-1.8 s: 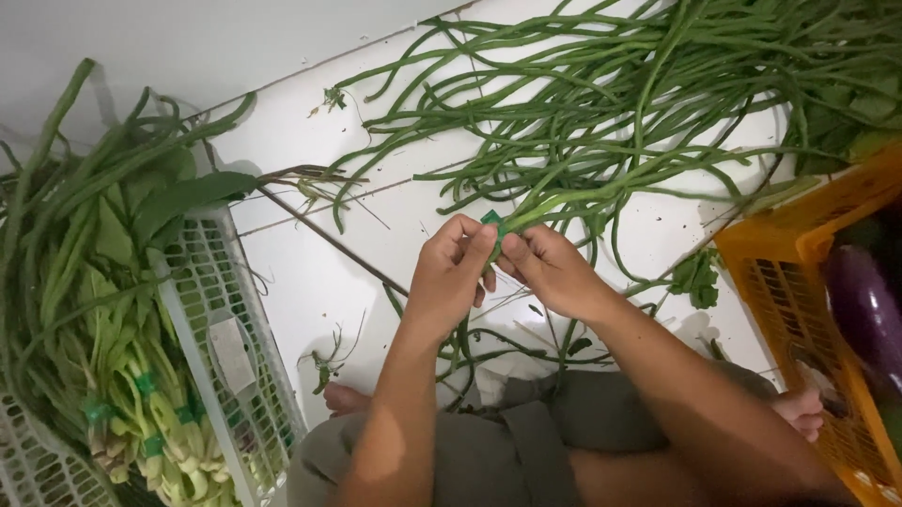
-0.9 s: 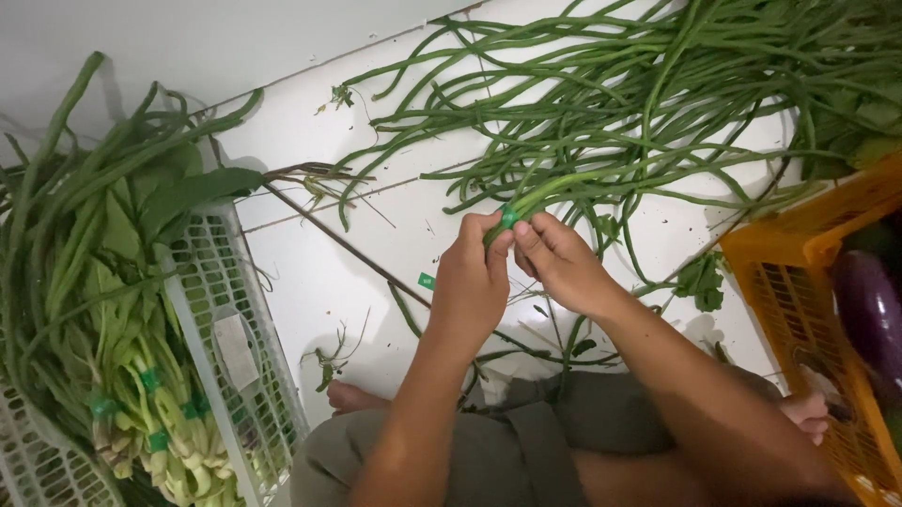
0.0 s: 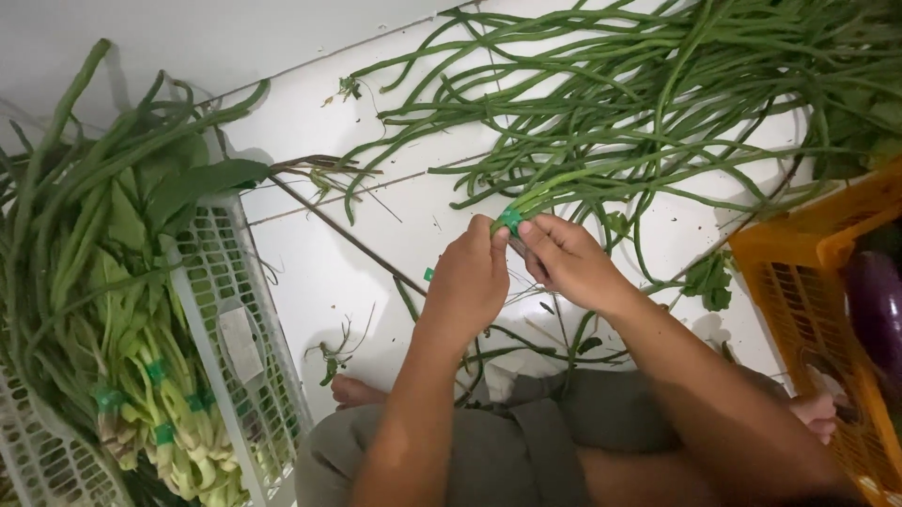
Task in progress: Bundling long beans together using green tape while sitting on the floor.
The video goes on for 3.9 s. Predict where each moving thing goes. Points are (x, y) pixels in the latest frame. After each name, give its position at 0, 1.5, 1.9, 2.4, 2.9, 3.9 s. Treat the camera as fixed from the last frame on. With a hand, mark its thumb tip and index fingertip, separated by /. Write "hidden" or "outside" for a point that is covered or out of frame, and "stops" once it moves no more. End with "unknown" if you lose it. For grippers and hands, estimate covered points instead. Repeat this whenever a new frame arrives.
taped bundle of long beans: (544, 194) (553, 201) (552, 211) (561, 208) stops
roll of green tape: (521, 245) (569, 266) (570, 272) (574, 276) (571, 272) (563, 267)
left hand: (495, 227)/(495, 241) (527, 231)/(527, 267) (522, 249)/(515, 290) (522, 228)/(526, 278) (512, 220)/(520, 268) (499, 220)/(514, 265)
right hand: (526, 225)/(532, 268) (561, 218)/(564, 258) (563, 224)/(564, 264) (565, 229)/(559, 269) (561, 232)/(559, 277) (552, 234)/(549, 281)

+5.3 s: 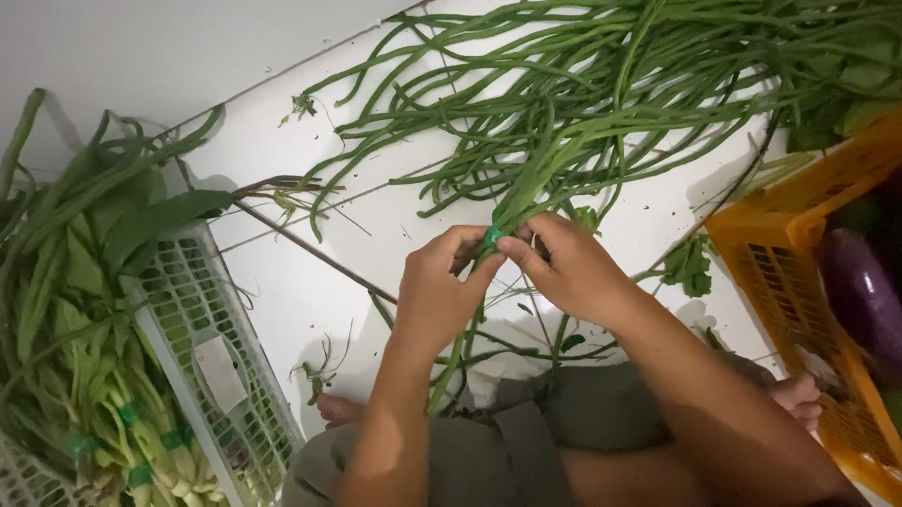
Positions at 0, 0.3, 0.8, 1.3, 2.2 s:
taped bundle of long beans: (519, 200) (529, 205) (541, 236) (552, 255) (516, 208)
roll of green tape: hidden (506, 205) (524, 195) (537, 194) hidden
left hand: (509, 265)/(495, 238) (492, 245)/(491, 226) (474, 241)/(496, 241) (481, 250)/(505, 262) (476, 237)/(491, 259)
right hand: (507, 239)/(524, 251) (504, 240)/(517, 245) (513, 242)/(501, 215) (516, 250)/(507, 228) (515, 244)/(526, 287)

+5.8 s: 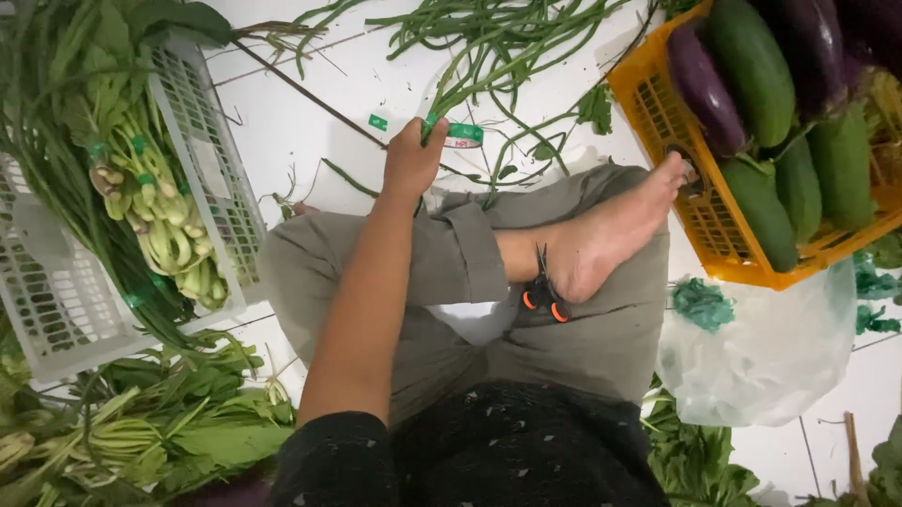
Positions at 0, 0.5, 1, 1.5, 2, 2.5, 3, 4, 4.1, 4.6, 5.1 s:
taped bundle of long beans: (447, 96) (449, 96) (446, 105) (433, 87) (429, 78) (434, 80) (438, 87) (457, 117) (458, 119) (461, 120) (472, 128)
roll of green tape: (461, 135) (461, 132) (462, 137) (459, 126) (460, 118) (460, 137) (460, 147) (475, 187) (477, 188) (477, 188) (481, 196)
black and orange scissors: (543, 289) (543, 289) (543, 289) (543, 289) (547, 276) (633, 251) (609, 233) (498, 158) (498, 156) (496, 150) (494, 147)
left hand: (441, 120)/(430, 146) (443, 122)/(429, 148) (443, 125)/(431, 149) (430, 114)/(431, 142) (423, 100)/(423, 129) (427, 99)/(426, 119) (426, 98)/(426, 119) (425, 125)/(436, 127) (425, 127)/(438, 129) (428, 129)/(440, 125) (436, 136)/(449, 133)

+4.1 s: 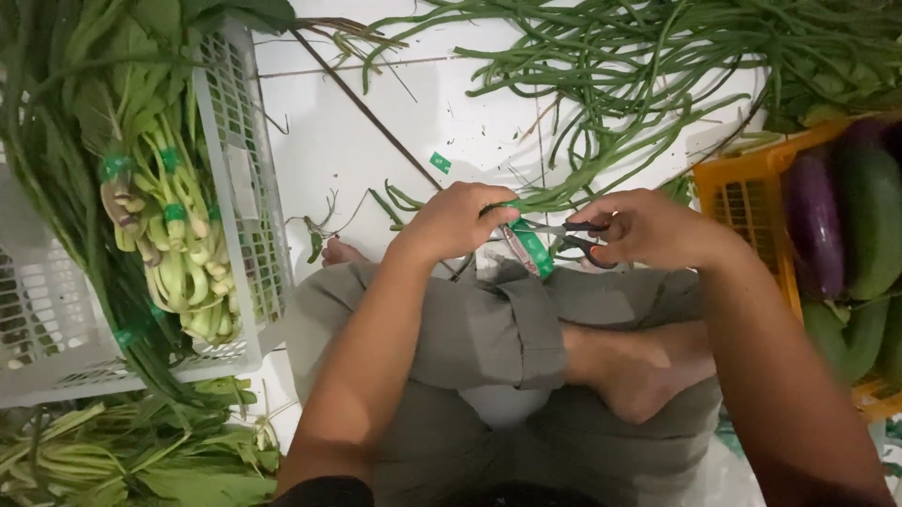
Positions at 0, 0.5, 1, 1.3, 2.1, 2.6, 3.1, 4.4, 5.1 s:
taped bundle of long beans: (545, 200) (549, 202) (553, 207) (552, 206) (552, 208) (539, 193) (545, 179) (538, 269) outside
roll of green tape: (528, 251) (529, 250) (527, 256) (528, 256) (539, 251) (527, 230) stops
black and orange scissors: (569, 237) (571, 232) (570, 228) (572, 234) (567, 239) (601, 254) (581, 240) hidden (554, 246)
left hand: (510, 203)/(517, 201) (514, 207)/(520, 197) (515, 210)/(524, 201) (515, 208)/(523, 201) (515, 209)/(526, 204) (510, 200)/(506, 206) (521, 196)/(504, 207) (485, 337)/(480, 318) outside
right hand: (601, 254)/(580, 225) (596, 252)/(580, 222) (598, 245)/(578, 224) (596, 250)/(578, 227) (592, 251)/(571, 231) (603, 275)/(614, 259) (594, 255)/(604, 256) (650, 134)/(633, 128) outside

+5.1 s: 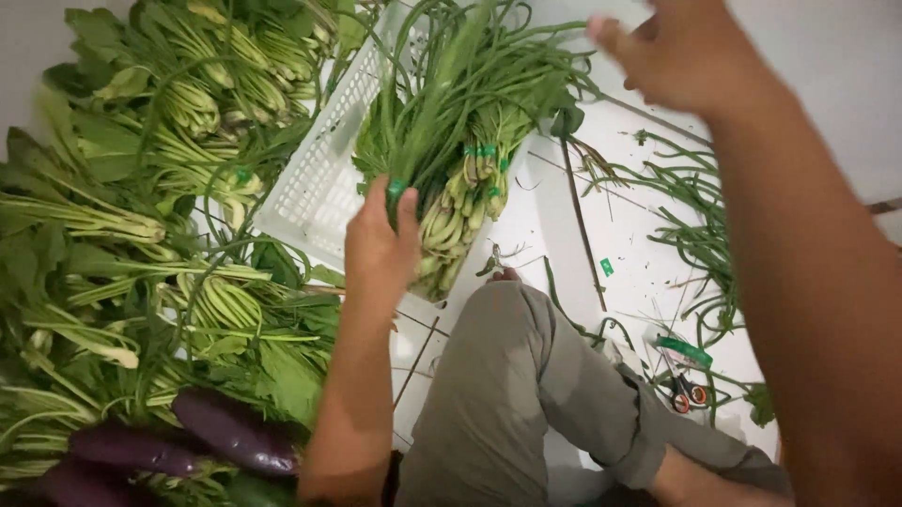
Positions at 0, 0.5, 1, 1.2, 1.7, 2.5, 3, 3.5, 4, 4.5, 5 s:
taped bundle of long beans: (416, 148) (462, 155) (501, 167) stops
small bunch of loose long beans: hidden hidden hidden hidden hidden (724, 312) (709, 281) (659, 259) (693, 306) (746, 333) (727, 289)
left hand: (412, 200)/(401, 183) (447, 195)/(426, 182) (559, 222)/(546, 183) (697, 297)/(698, 265) (698, 319)/(685, 311) (738, 311)/(736, 317) (716, 266)/(744, 291) (690, 189)/(702, 195) (772, 269)/(779, 278) (795, 321)/(798, 334) (753, 223)/(761, 244)
right hand: (613, 10)/(625, 43) (718, 323)/(730, 309) (735, 400)/(774, 367) (734, 408)/(759, 371) (745, 381)/(740, 358) (722, 326)/(740, 322) (747, 354)/(784, 348) (740, 358)/(759, 342) (720, 384)/(718, 379) (793, 325)/(813, 326) (668, 356)/(673, 320)

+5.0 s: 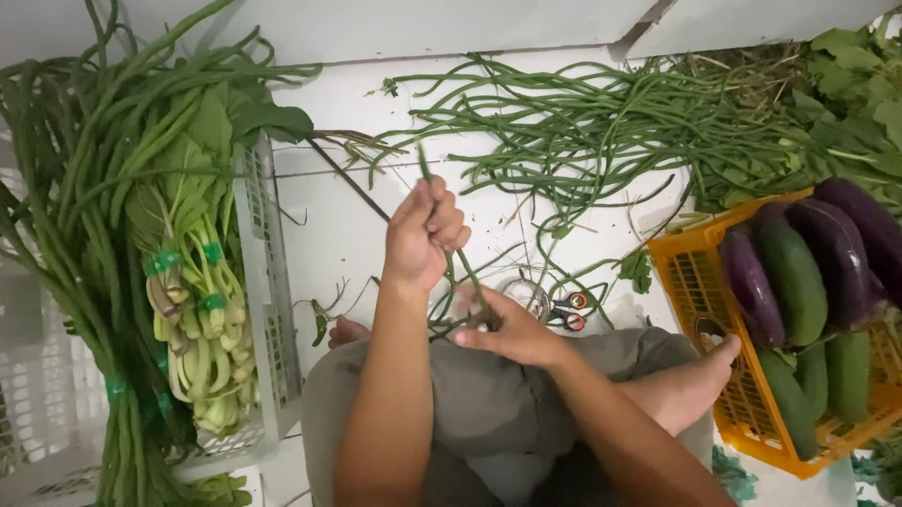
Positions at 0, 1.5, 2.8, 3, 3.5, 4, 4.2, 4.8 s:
small bunch of loose long beans: (454, 251) (426, 253) (434, 248) (426, 249) (432, 267) (421, 243) (426, 244) (457, 250)
left hand: (421, 182)/(441, 198) (435, 192)/(457, 187) (383, 171)/(396, 181) (305, 188)/(315, 185) (409, 181)/(429, 175) (423, 176)/(443, 179) (414, 170)/(435, 167) (455, 186)/(471, 176)
right hand: (455, 344)/(447, 298) (525, 214)/(530, 195) (461, 310)/(476, 321) (553, 313)/(562, 319) (603, 292)/(613, 237) (469, 170)/(477, 160) (490, 191)/(486, 185) (457, 223)/(473, 215)

